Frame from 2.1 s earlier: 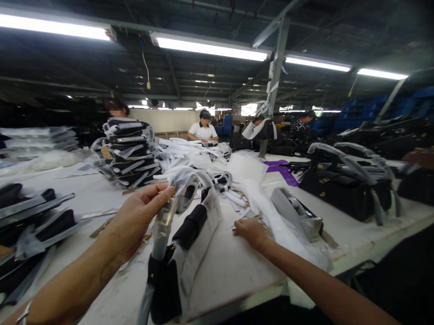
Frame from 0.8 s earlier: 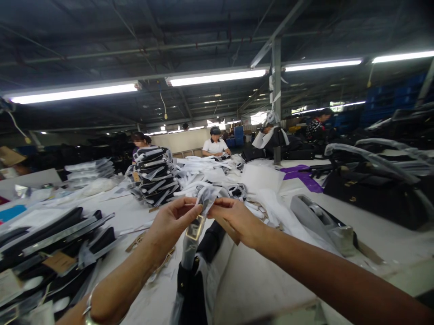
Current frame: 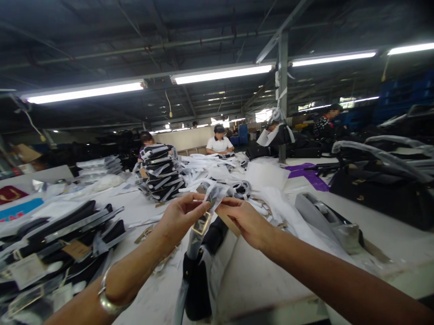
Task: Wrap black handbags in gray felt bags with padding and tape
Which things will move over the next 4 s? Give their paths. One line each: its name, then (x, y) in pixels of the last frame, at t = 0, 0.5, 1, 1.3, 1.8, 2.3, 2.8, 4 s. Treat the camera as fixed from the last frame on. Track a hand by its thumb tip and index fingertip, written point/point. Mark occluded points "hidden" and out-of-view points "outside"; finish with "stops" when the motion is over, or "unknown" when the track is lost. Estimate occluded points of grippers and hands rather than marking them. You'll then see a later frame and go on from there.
black handbag with padding and wrapped strap: (205, 264) (202, 265) (200, 264) (198, 264) (198, 269) (201, 270) (202, 275) (215, 267)
tan paper strip: (228, 222) (220, 219) (216, 216) (220, 223) (221, 219) (222, 215) (211, 207) hidden
left hand: (214, 203)/(211, 202) (211, 205)/(209, 203) (210, 206)/(209, 205) (207, 207)/(206, 206) (208, 207)/(199, 192) (211, 209)/(208, 210) (215, 212)/(211, 205) (209, 222)/(209, 201)
right hand: (213, 207)/(212, 201) (218, 204)/(208, 199) (215, 211)/(212, 207) (211, 202)/(203, 208) (210, 204)/(208, 211) (225, 201)/(216, 206) (216, 208)/(218, 212) (215, 209)/(218, 213)

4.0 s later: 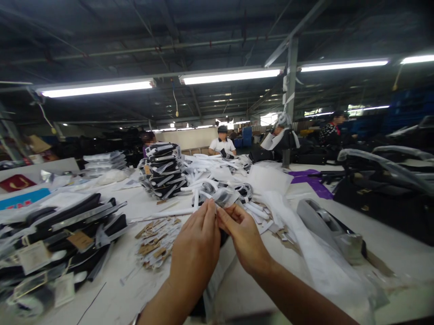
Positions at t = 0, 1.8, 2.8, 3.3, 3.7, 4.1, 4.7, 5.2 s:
black handbag with padding and wrapped strap: (217, 266) hidden (214, 268) (219, 263) (223, 250) (214, 250) (205, 250) (205, 251)
right hand: (220, 209)/(222, 213) (361, 252)/(364, 256) (221, 218)/(228, 230) (236, 218)/(242, 196) (227, 205)/(231, 195) unknown

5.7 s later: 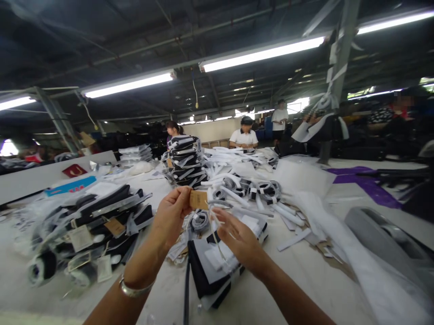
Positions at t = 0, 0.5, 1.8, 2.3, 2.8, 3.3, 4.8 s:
brown and white hang tags on string: (199, 200) (227, 268) (288, 257) (283, 255) (257, 261) (268, 262) (230, 240)
left hand: (191, 188)/(191, 193) (221, 215)/(231, 227) (280, 244)/(282, 250) (260, 217)/(265, 228) (262, 212)/(264, 225) (267, 220)/(269, 233) (186, 233)/(187, 232)
right hand: (218, 227)/(212, 213) (259, 232)/(249, 224) (314, 241)/(312, 231) (309, 250)/(303, 242) (315, 282)/(293, 241) (267, 265)/(261, 252) (227, 239)/(224, 243)

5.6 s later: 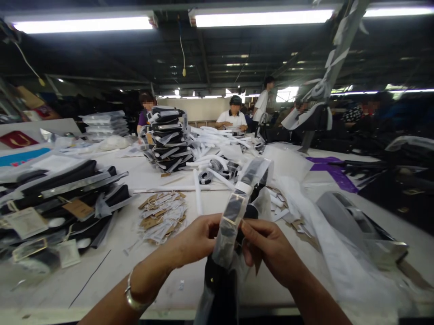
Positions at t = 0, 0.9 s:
black handbag with padding and wrapped strap: (231, 257) (239, 283)
brown and white hang tags on string: (256, 256) (265, 270)
left hand: (240, 246)/(244, 232) (212, 254)/(215, 236)
right hand: (242, 224)/(230, 233) (261, 271)/(248, 270)

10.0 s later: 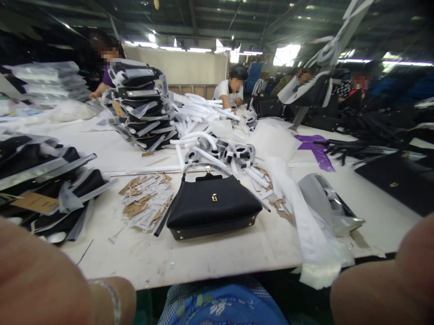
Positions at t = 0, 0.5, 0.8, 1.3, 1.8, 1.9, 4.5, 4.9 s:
black handbag with gold clasp: (214, 206) (214, 206) (214, 206) (212, 206) (218, 228) (217, 228) (207, 232) (214, 226)
translucent white padding sheet: hidden hidden hidden hidden hidden hidden (212, 195) (216, 226)

